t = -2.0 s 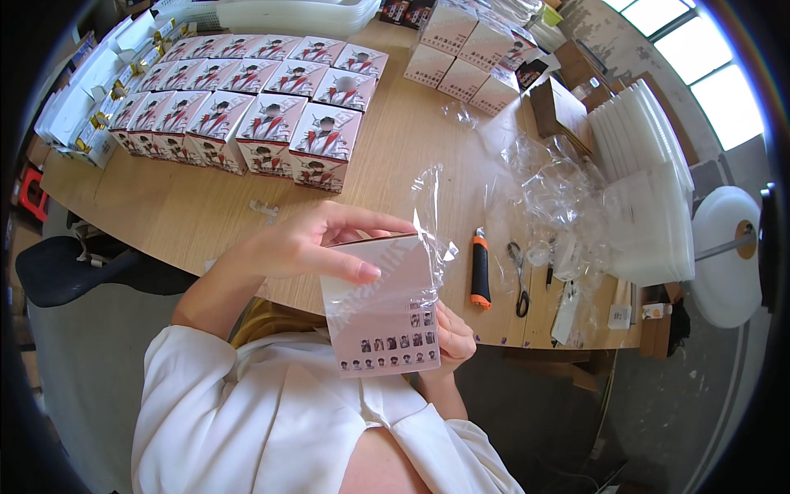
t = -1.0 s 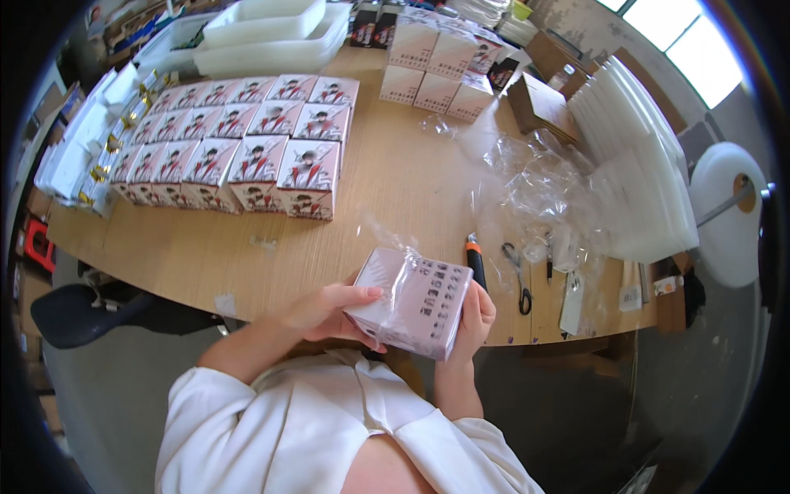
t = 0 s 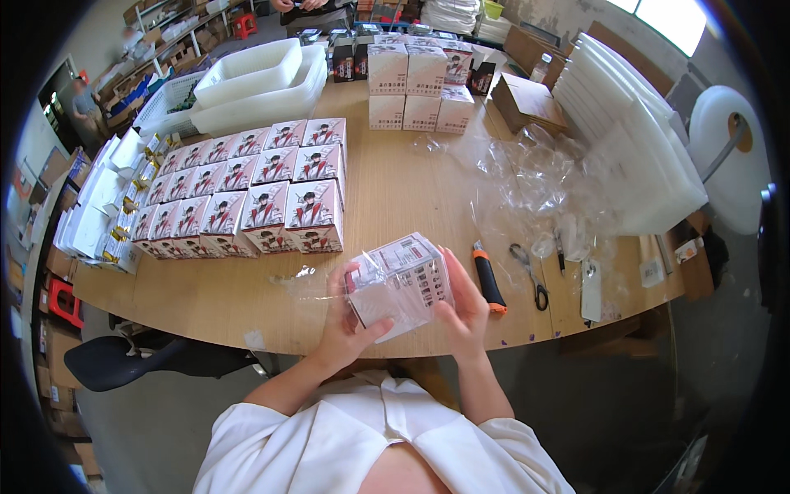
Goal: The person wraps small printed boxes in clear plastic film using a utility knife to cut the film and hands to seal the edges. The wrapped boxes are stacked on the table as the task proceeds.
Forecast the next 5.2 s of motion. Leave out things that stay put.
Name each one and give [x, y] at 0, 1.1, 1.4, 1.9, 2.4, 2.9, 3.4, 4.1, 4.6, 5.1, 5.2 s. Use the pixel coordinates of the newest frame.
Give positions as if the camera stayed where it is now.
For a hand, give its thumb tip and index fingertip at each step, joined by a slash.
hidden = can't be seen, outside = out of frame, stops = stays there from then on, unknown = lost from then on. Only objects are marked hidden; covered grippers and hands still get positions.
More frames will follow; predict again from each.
pink printed box: [397, 287] [395, 301] [399, 313] [385, 286] [386, 288] [380, 309] [390, 341] [324, 309] [358, 303] [274, 302] [263, 291]
clear plastic film wrapper: [375, 283] [425, 290] [437, 293] [420, 265] [421, 268] [406, 298] [407, 336] [375, 296] [408, 292] [514, 277] [499, 280]
left hand: [389, 324]/[359, 266] [385, 336]/[382, 304] [387, 345]/[381, 322] [400, 326]/[344, 298] [390, 328]/[352, 296] [372, 339]/[382, 332] [364, 367]/[379, 359] [331, 341]/[293, 311] [355, 340]/[320, 296] [277, 333]/[249, 275] [267, 314]/[261, 265]
right hand: [441, 294]/[447, 256] [465, 282]/[451, 294] [476, 284]/[465, 295] [406, 324]/[444, 289] [443, 299]/[442, 280] [393, 310]/[403, 272] [415, 315]/[408, 313] [472, 294]/[470, 295] [427, 295]/[422, 294] [547, 278]/[538, 281] [540, 281]/[532, 282]

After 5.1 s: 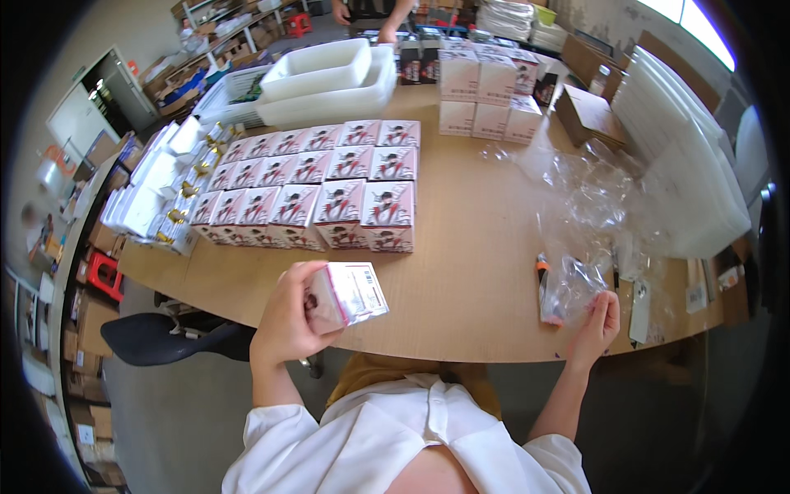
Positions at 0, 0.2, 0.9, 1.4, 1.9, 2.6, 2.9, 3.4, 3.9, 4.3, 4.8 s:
pink printed box: [344, 296] [332, 285] [215, 261] [204, 256] [201, 248] stops
pink printed box: [496, 79] [496, 79] [496, 79] [496, 79] [496, 79] [496, 79] [496, 79] [498, 77] [493, 216] [451, 287] [451, 297]
clear plastic film wrapper: [574, 291] [559, 293] [550, 288] [538, 275] [519, 269] [613, 186] hidden hidden hidden hidden hidden
left hand: [342, 328]/[322, 268] [332, 308]/[333, 259] [229, 263]/[172, 260] [214, 246]/[172, 268] [218, 248]/[195, 245] [207, 253]/[188, 255] [277, 244]/[264, 237] [307, 255]/[301, 249] [316, 255]/[305, 250] [406, 287]/[407, 257] [426, 284]/[426, 256]
right hand: [604, 295]/[595, 297] [597, 297]/[589, 297] [576, 292]/[571, 291] [559, 287]/[557, 284] [537, 286]/[532, 285] [629, 182]/[637, 176] [554, 97]/[567, 69] [486, 86]/[501, 65] [485, 261]/[541, 214] [532, 304]/[558, 280] [569, 303]/[564, 274]

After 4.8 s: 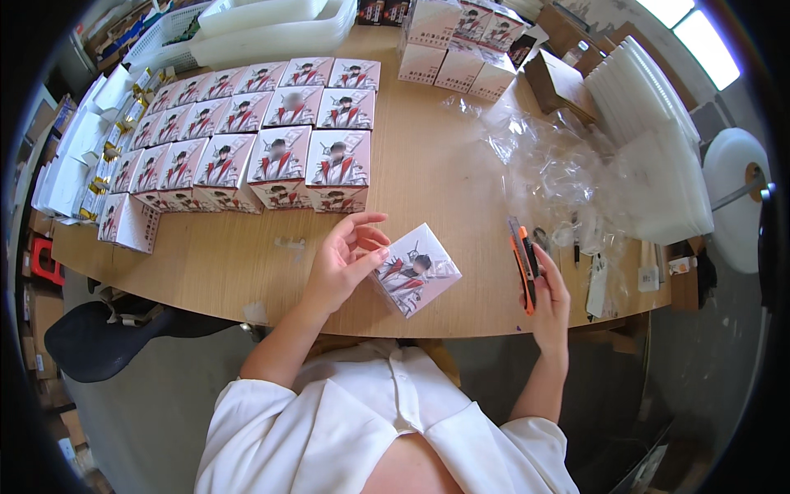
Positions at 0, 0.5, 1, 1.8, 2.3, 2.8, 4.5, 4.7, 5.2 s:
orange and black utility knife: [525, 263] [437, 280] [421, 286] [526, 250] [502, 263] stops
left hand: [385, 255]/[384, 220] [386, 256]/[395, 212] [387, 256]/[392, 213] [389, 272]/[385, 218] [412, 302]/[402, 234] [410, 283]/[401, 237] [404, 271]/[413, 225] [410, 281]/[400, 218] [407, 260]/[405, 224]
right hand: [537, 280]/[534, 249] [456, 293]/[433, 265] [445, 304]/[419, 269] [528, 280]/[535, 245] [444, 290]/[466, 228] [419, 275]/[433, 237] [415, 299]/[426, 236] [412, 286]/[428, 240] [410, 285]/[427, 231]

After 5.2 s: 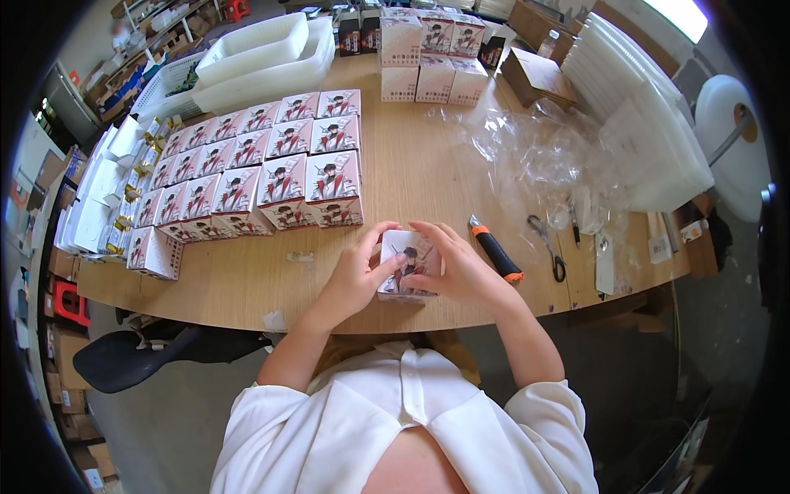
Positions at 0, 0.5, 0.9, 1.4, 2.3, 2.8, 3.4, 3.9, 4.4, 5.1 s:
pink printed box: [409, 264] [409, 268] [420, 278] [397, 277] [378, 271] [393, 285] [369, 277] [392, 261] [393, 262] [396, 251]
clear plastic film wrapper: hidden [412, 242] [453, 231] [397, 251] [401, 250] [423, 263] [445, 282] [420, 299] [415, 305] [424, 285]
left hand: [401, 258]/[396, 226] [413, 312]/[393, 221] [412, 310]/[402, 242] [402, 304]/[384, 266] [387, 304]/[399, 290] [393, 318]/[402, 313] [378, 303]/[313, 254] [400, 300]/[352, 232] [363, 282]/[353, 265] [404, 286]/[368, 201]
right hand: [405, 278]/[414, 229] [409, 242]/[402, 231] [466, 203]/[459, 209] [458, 264]/[471, 218] [446, 276]/[445, 248] [451, 275]/[442, 268] [474, 263]/[459, 261] [409, 302]/[418, 281] [404, 305]/[413, 303] [429, 299]/[431, 293]

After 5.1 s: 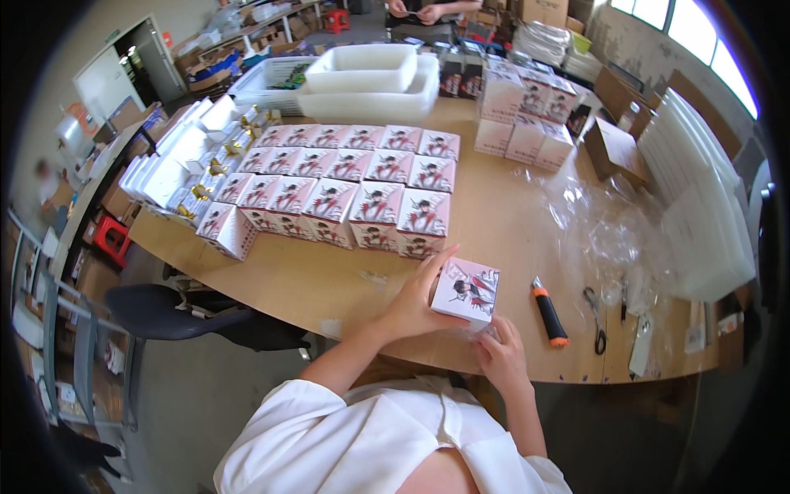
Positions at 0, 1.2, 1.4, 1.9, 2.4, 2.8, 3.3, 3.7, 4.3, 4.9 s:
pink printed box: [465, 294] [289, 268] [289, 263] [277, 259] [242, 242] [251, 240] stops
pink printed box: [502, 96] [502, 96] [502, 96] [502, 96] [502, 96] [502, 96] [502, 96] [499, 102] [493, 284] [468, 311]
clear plastic film wrapper: [479, 331] [485, 291] [488, 290] [488, 286] [471, 286] [672, 214] hidden hidden hidden hidden
left hand: [464, 327]/[452, 243] [328, 276]/[309, 250] [281, 286]/[295, 252] [295, 266]/[238, 257] [244, 254]/[219, 244] [325, 239]/[299, 219] [398, 261]/[401, 251] [406, 281]/[415, 275] [422, 284]/[423, 265] [441, 302]/[455, 270]
right hand: [480, 345]/[483, 340] [502, 314]/[508, 319] [506, 316]/[511, 320] [506, 311]/[512, 316] [509, 321]/[495, 303] [653, 255]/[677, 238] [604, 189]/[610, 140] [482, 95]/[534, 80] [476, 326]/[539, 267] [547, 323]/[554, 296]

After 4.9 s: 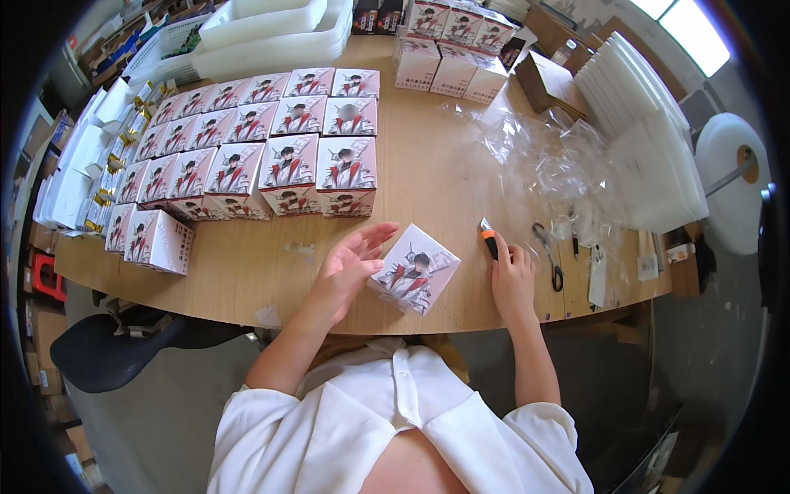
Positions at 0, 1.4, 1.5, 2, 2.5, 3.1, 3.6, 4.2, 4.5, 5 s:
orange and black utility knife: [492, 245] [417, 289] [437, 302] [495, 289] [496, 249] [518, 261] stops
left hand: [381, 266]/[390, 225] [388, 269]/[380, 221] [386, 268]/[376, 220] [386, 276]/[369, 231] [420, 312]/[403, 242] [418, 293]/[407, 245] [430, 294]/[416, 246] [429, 284]/[401, 221] [429, 318]/[401, 232] [422, 310]/[398, 233]
right hand: [497, 264]/[501, 235] [450, 311]/[416, 284] [472, 320]/[433, 293] [523, 300]/[488, 276] [496, 260]/[499, 231] [424, 288]/[435, 246] [430, 294]/[435, 246] [428, 281]/[444, 248] [438, 302]/[436, 235] [438, 297]/[412, 236]

